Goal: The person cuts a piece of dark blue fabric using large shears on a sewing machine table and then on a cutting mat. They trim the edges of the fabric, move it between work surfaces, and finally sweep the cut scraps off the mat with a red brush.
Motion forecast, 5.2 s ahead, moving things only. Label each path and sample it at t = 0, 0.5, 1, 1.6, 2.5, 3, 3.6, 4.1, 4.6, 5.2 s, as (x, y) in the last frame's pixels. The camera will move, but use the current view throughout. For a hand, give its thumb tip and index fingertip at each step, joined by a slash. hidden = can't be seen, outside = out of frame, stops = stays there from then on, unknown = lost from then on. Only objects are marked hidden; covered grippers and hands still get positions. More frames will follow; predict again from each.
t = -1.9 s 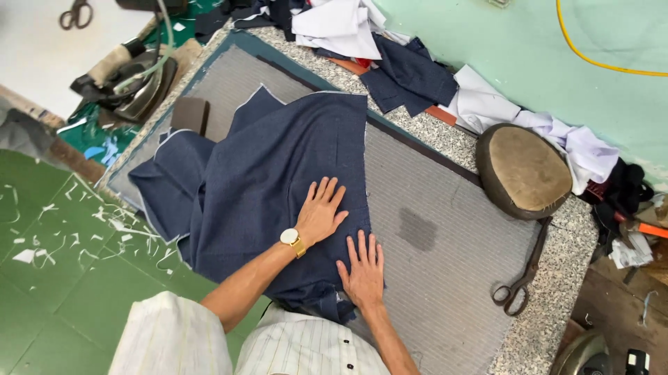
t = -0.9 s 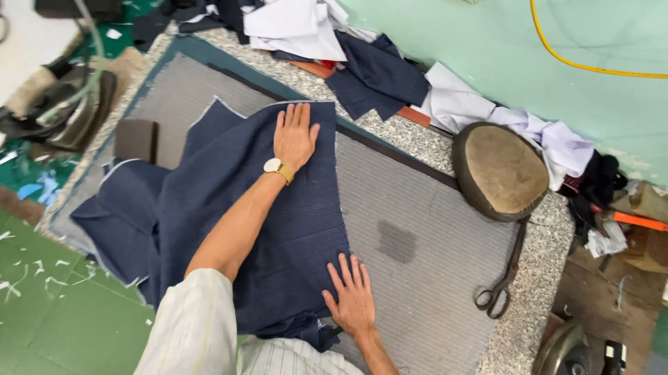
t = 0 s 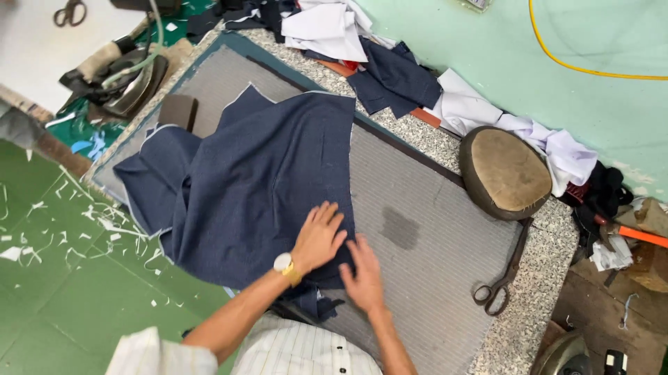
large dark tailor's shears: (507, 274) (507, 274) (509, 276) (416, 302) (370, 293) (364, 273) (361, 269) (359, 265) (359, 263) (358, 256)
left hand: (345, 234)/(343, 217) (352, 291)/(351, 276) (352, 284)/(351, 282) (349, 278)/(351, 281) (350, 279)/(347, 280) (349, 283)/(346, 282) (347, 283)/(345, 282) (344, 286)/(341, 286) stops
right hand: (346, 264)/(352, 244) (477, 281)/(482, 273) (489, 299)/(499, 284) (422, 325)/(413, 308) (375, 312)/(366, 299) (363, 292)/(366, 285) (355, 292)/(362, 281) (352, 284)/(359, 280) (350, 283)/(359, 276) (353, 279)/(355, 273)

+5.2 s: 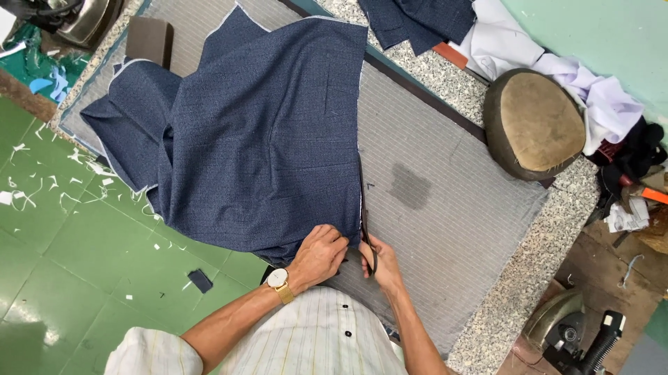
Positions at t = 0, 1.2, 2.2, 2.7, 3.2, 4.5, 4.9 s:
large dark blue fabric piece: (253, 139) (252, 136) (253, 133) (253, 130) (252, 129) (252, 121) (251, 119)
large dark tailor's shears: (364, 219) (362, 198) (360, 187) (358, 176) (358, 165) (353, 147) (352, 142)
left hand: (345, 249)/(342, 250) (341, 246)/(341, 246) (341, 245)/(343, 241) (340, 244)/(342, 240) (339, 245)/(340, 241) (325, 239)/(328, 235) (322, 239)/(325, 237)
right hand: (357, 242)/(359, 235) (354, 222)/(351, 218) (349, 205)/(342, 213) (343, 199)/(342, 192) (346, 182)/(340, 187) (339, 166)/(339, 161) (336, 154)/(341, 155)

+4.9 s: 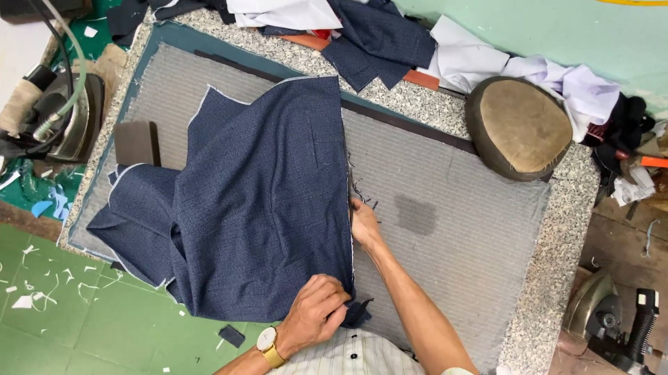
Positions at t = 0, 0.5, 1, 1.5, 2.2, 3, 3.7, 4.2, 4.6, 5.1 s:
large dark blue fabric piece: (250, 203) (249, 203) (247, 203) (248, 202) (247, 206) (256, 228) (262, 224) (257, 240) (251, 207) (182, 199)
large dark tailor's shears: (350, 185) (351, 182) (346, 170) (345, 162) (345, 152) (460, 216) (478, 222) (484, 232) stops
left hand: (347, 303)/(348, 299) (344, 301)/(346, 298) (340, 303)/(343, 299) (341, 303)/(344, 299) (343, 304)/(345, 301) (368, 301)/(365, 296) (337, 325)/(342, 317) (347, 274)/(349, 269) (299, 268)/(304, 263) (43, 137)/(45, 146)
right hand: (337, 203)/(342, 198) (336, 204)/(335, 200) (335, 186)/(338, 187) (332, 184)/(329, 186) (334, 170)/(331, 175) (452, 242)/(460, 235) (478, 257)/(492, 231) (418, 290)/(412, 268) (334, 260)/(354, 225) (304, 249)/(313, 250)

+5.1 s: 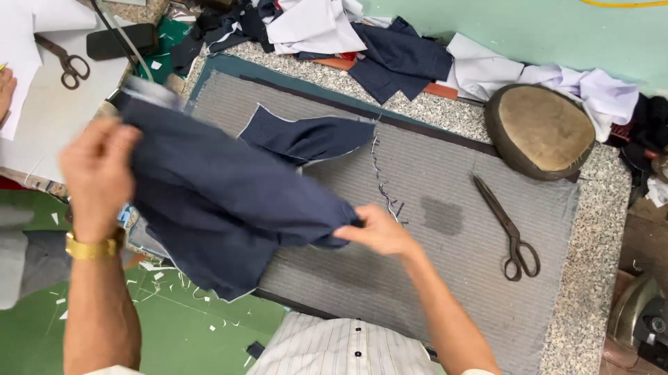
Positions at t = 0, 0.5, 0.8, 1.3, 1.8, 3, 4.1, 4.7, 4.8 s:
large dark blue fabric piece: (230, 193) (176, 154) (263, 205) (262, 200) (257, 198) (262, 213) (259, 214) (254, 206) (255, 206)
large dark tailor's shears: (511, 232) (511, 232) (511, 232) (511, 232) (511, 232) (510, 230) (392, 261) (373, 239) (371, 237)
right hand: (336, 236)/(344, 238) (293, 300)/(301, 293) (360, 294)/(355, 290) (387, 291)/(389, 298) (396, 292)/(410, 293) (512, 264)/(517, 252) (402, 281)/(393, 273) (372, 261)/(375, 259) (371, 259)/(375, 257)

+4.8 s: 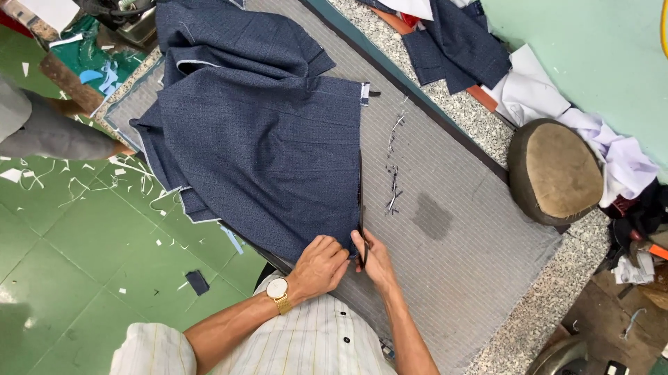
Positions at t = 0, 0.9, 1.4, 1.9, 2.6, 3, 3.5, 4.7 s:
large dark tailor's shears: (361, 211) (361, 206) (359, 203) (359, 201) (361, 189) (360, 173) (359, 172) (361, 145)
right hand: (354, 232)/(355, 232) (350, 223)/(347, 226) (347, 222)/(347, 221) (349, 219)/(341, 222) (347, 206)/(343, 202) (348, 187)/(345, 192) (347, 187)/(341, 199) (351, 159)/(350, 176)

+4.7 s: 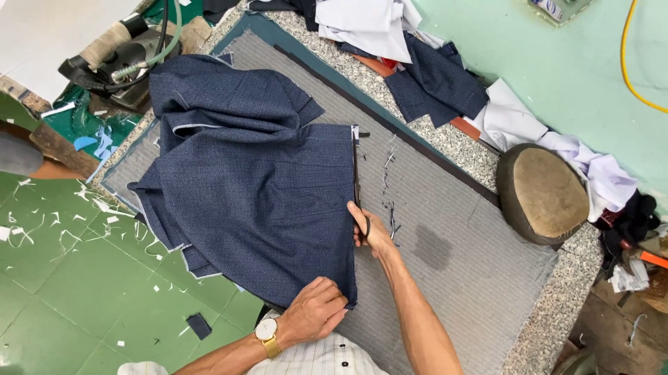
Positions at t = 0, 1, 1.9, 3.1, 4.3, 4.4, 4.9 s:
large dark blue fabric piece: (256, 184) (253, 185) (254, 181) (222, 147) stops
large dark tailor's shears: (357, 190) (354, 165) (381, 167) (496, 235) stops
red hand brush: (388, 64) (388, 64) (388, 64) (388, 64) (448, 55) (468, 87) (395, 264)
left hand: (347, 307)/(345, 305) (346, 311)/(341, 309) (344, 303)/(337, 306) (389, 104)/(388, 99) (456, 68)/(455, 65) (471, 95)/(469, 93) (446, 232)/(440, 212)
right hand: (348, 203)/(348, 218) (344, 179)/(343, 192) (368, 183)/(366, 188) (435, 233)/(448, 223) (428, 233)/(445, 222) (428, 233)/(446, 223) (439, 237)/(453, 225)

